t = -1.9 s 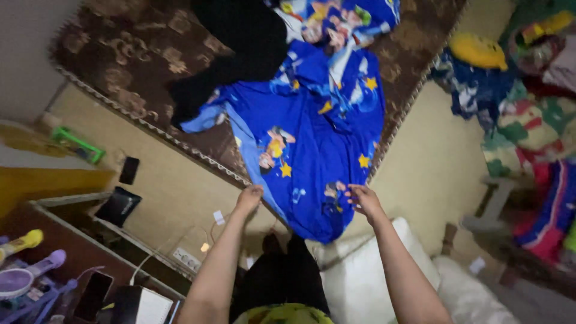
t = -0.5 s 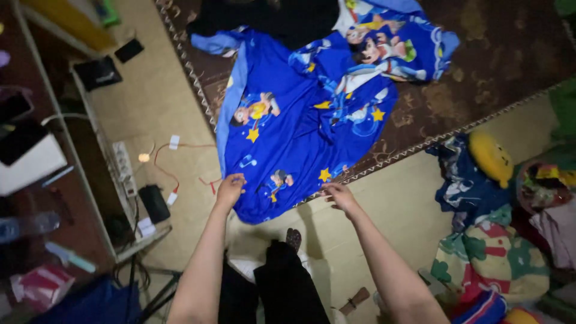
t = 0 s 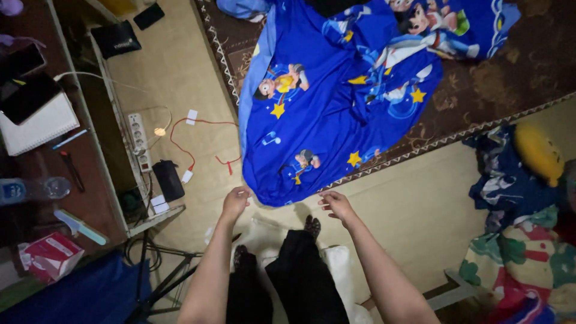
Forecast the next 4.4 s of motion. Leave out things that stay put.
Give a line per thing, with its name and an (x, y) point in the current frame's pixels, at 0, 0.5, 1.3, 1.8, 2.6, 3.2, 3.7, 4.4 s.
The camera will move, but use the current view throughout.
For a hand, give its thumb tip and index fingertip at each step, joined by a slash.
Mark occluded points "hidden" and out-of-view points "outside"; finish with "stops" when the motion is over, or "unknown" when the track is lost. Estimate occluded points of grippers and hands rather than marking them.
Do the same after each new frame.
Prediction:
blue cartoon-print fitted bedsheet: (342, 88) (342, 88) (331, 113) (319, 126) (314, 129) (320, 130) (323, 119) (334, 102)
left hand: (247, 191)/(250, 189) (250, 192)/(251, 190) (247, 146)/(247, 149) (242, 153)/(243, 156) (241, 135)/(239, 136) (240, 142)/(238, 142) (249, 132)/(246, 135) (246, 108)/(240, 100)
right hand: (324, 194)/(319, 194) (311, 201)/(307, 201) (313, 195)/(308, 198) (301, 204)/(302, 208) (340, 194)/(331, 180) (340, 189)/(338, 188) (322, 158)/(330, 157) (324, 133)/(333, 131)

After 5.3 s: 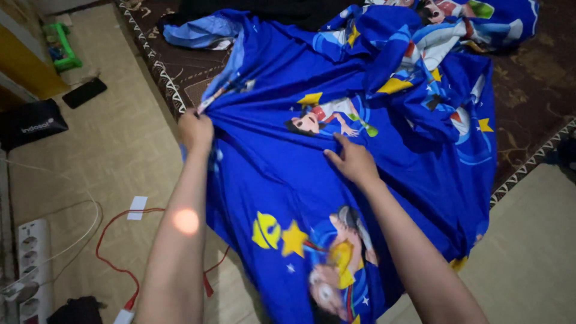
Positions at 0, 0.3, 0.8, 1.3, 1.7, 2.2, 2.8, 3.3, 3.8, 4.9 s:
blue cartoon-print fitted bedsheet: (351, 131) (347, 141) (349, 142) (339, 175) (336, 178) (337, 184) (339, 191) (340, 189) (339, 191) (346, 164)
left hand: (206, 115)/(201, 114) (213, 133)/(195, 112) (237, 201)/(238, 203) (263, 254)/(270, 260) (272, 272)/(274, 271) (262, 286)/(261, 278) (281, 307)/(283, 309) (221, 219)/(211, 220) (285, 225)/(276, 222) (281, 177)/(266, 164)
right hand: (328, 152)/(338, 135) (313, 173)/(325, 137) (306, 208)/(316, 168) (424, 226)/(430, 222) (410, 261)/(393, 255) (376, 254)/(380, 256) (331, 307)/(320, 303) (335, 314)/(329, 308) (411, 203)/(414, 200) (365, 186)/(371, 175)

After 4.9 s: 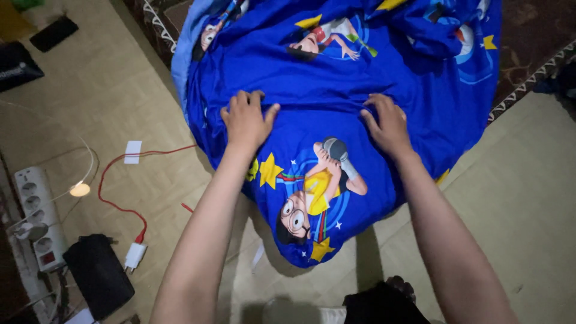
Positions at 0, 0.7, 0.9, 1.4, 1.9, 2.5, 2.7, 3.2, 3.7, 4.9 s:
blue cartoon-print fitted bedsheet: (342, 90) (342, 94) (342, 98) (339, 109) (343, 117) (342, 115) (341, 111) (338, 99) (342, 91) (383, 5)
left hand: (275, 107)/(259, 95) (345, 161)/(345, 127) (330, 159)/(330, 129) (270, 195)/(269, 194) (304, 244)/(312, 243) (298, 243)/(301, 244) (300, 242)/(298, 246) (284, 245)/(280, 234) (292, 136)/(290, 124) (275, 94)/(243, 80)
right hand: (362, 113)/(368, 102) (462, 119)/(475, 117) (458, 123)/(480, 110) (284, 181)/(281, 148) (283, 182)/(281, 150) (286, 180)/(283, 147) (284, 179)/(281, 147) (279, 176)/(277, 146) (309, 146)/(314, 121) (474, 121)/(476, 115)

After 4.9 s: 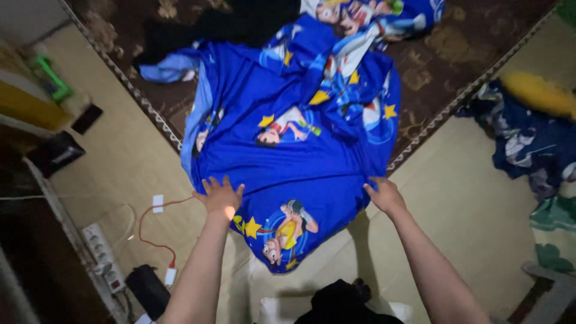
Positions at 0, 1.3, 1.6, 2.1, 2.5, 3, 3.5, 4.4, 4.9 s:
blue cartoon-print fitted bedsheet: (301, 121) (328, 65) (317, 72) (314, 76) (328, 52) (367, 2) (328, 71) (334, 79) outside
left hand: (242, 186)/(223, 176) (356, 89)/(341, 87) (356, 99)/(340, 95) (363, 95)/(347, 89) (355, 59)/(349, 65) outside (354, 83)/(335, 95) (413, 54)/(406, 57) outside
right hand: (365, 185)/(371, 176) (472, 65)/(464, 70) (427, 50)/(422, 56) (400, 74)/(394, 77) (410, 75)/(404, 78) (405, 64)/(402, 47) (418, 61)/(415, 56) (423, 27)/(420, 15) outside

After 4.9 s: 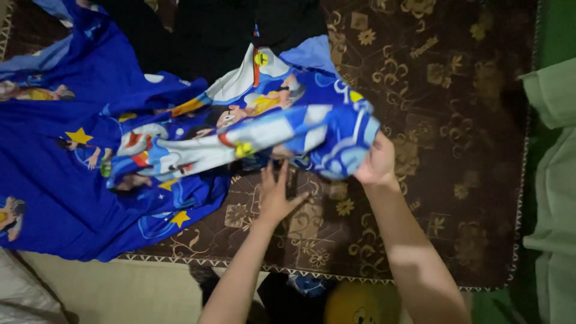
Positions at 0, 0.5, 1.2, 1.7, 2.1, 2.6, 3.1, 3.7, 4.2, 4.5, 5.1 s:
blue cartoon-print fitted bedsheet: (171, 148) (147, 155) (138, 153) (186, 169) (301, 188) (394, 200) (380, 214) (385, 218) (389, 232) (367, 222) (402, 235)
left hand: (308, 203)/(283, 157) (304, 145)/(305, 144) (343, 193)/(327, 155) (404, 179)/(396, 165) (499, 231)/(504, 211) (472, 241)/(474, 228) (444, 280)/(436, 275) (451, 286)/(447, 277) (436, 286)/(437, 278) (435, 301)/(438, 293) (487, 289)/(489, 285)
right hand: (363, 122)/(347, 120) (361, 141)/(370, 120) (405, 129)/(380, 124) (447, 169)/(396, 177) (554, 174)/(545, 164) outside outside outside (531, 287)/(532, 272) (491, 271)/(491, 275) (509, 281)/(512, 281)

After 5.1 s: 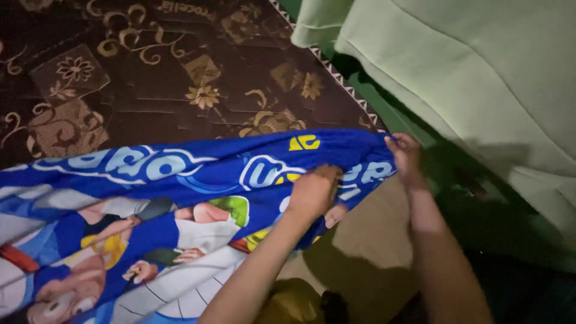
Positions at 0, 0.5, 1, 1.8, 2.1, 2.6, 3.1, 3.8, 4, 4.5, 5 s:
blue cartoon-print fitted bedsheet: (171, 225) (205, 201) (206, 192) (225, 186) (224, 186) (224, 193) (208, 178) (203, 172) (203, 174) (212, 171) (211, 174)
left hand: (335, 187)/(336, 177) (337, 144)/(340, 124) (341, 138)/(345, 120) (349, 159)/(350, 125) (347, 157)/(347, 126) (293, 113)/(283, 112) (318, 108)/(320, 94) (324, 115)/(307, 90) (324, 118)/(313, 95) (352, 161)/(350, 130) (357, 174)/(358, 137)
right hand: (387, 139)/(390, 136) (383, 126)/(387, 126) (373, 151)/(371, 151) (382, 123)/(374, 121) (369, 123)/(367, 115) (373, 114)/(377, 113) (368, 126)/(365, 121) (367, 138)/(361, 128) (372, 137)/(366, 134) (380, 143)/(371, 156) (375, 153)/(373, 148)

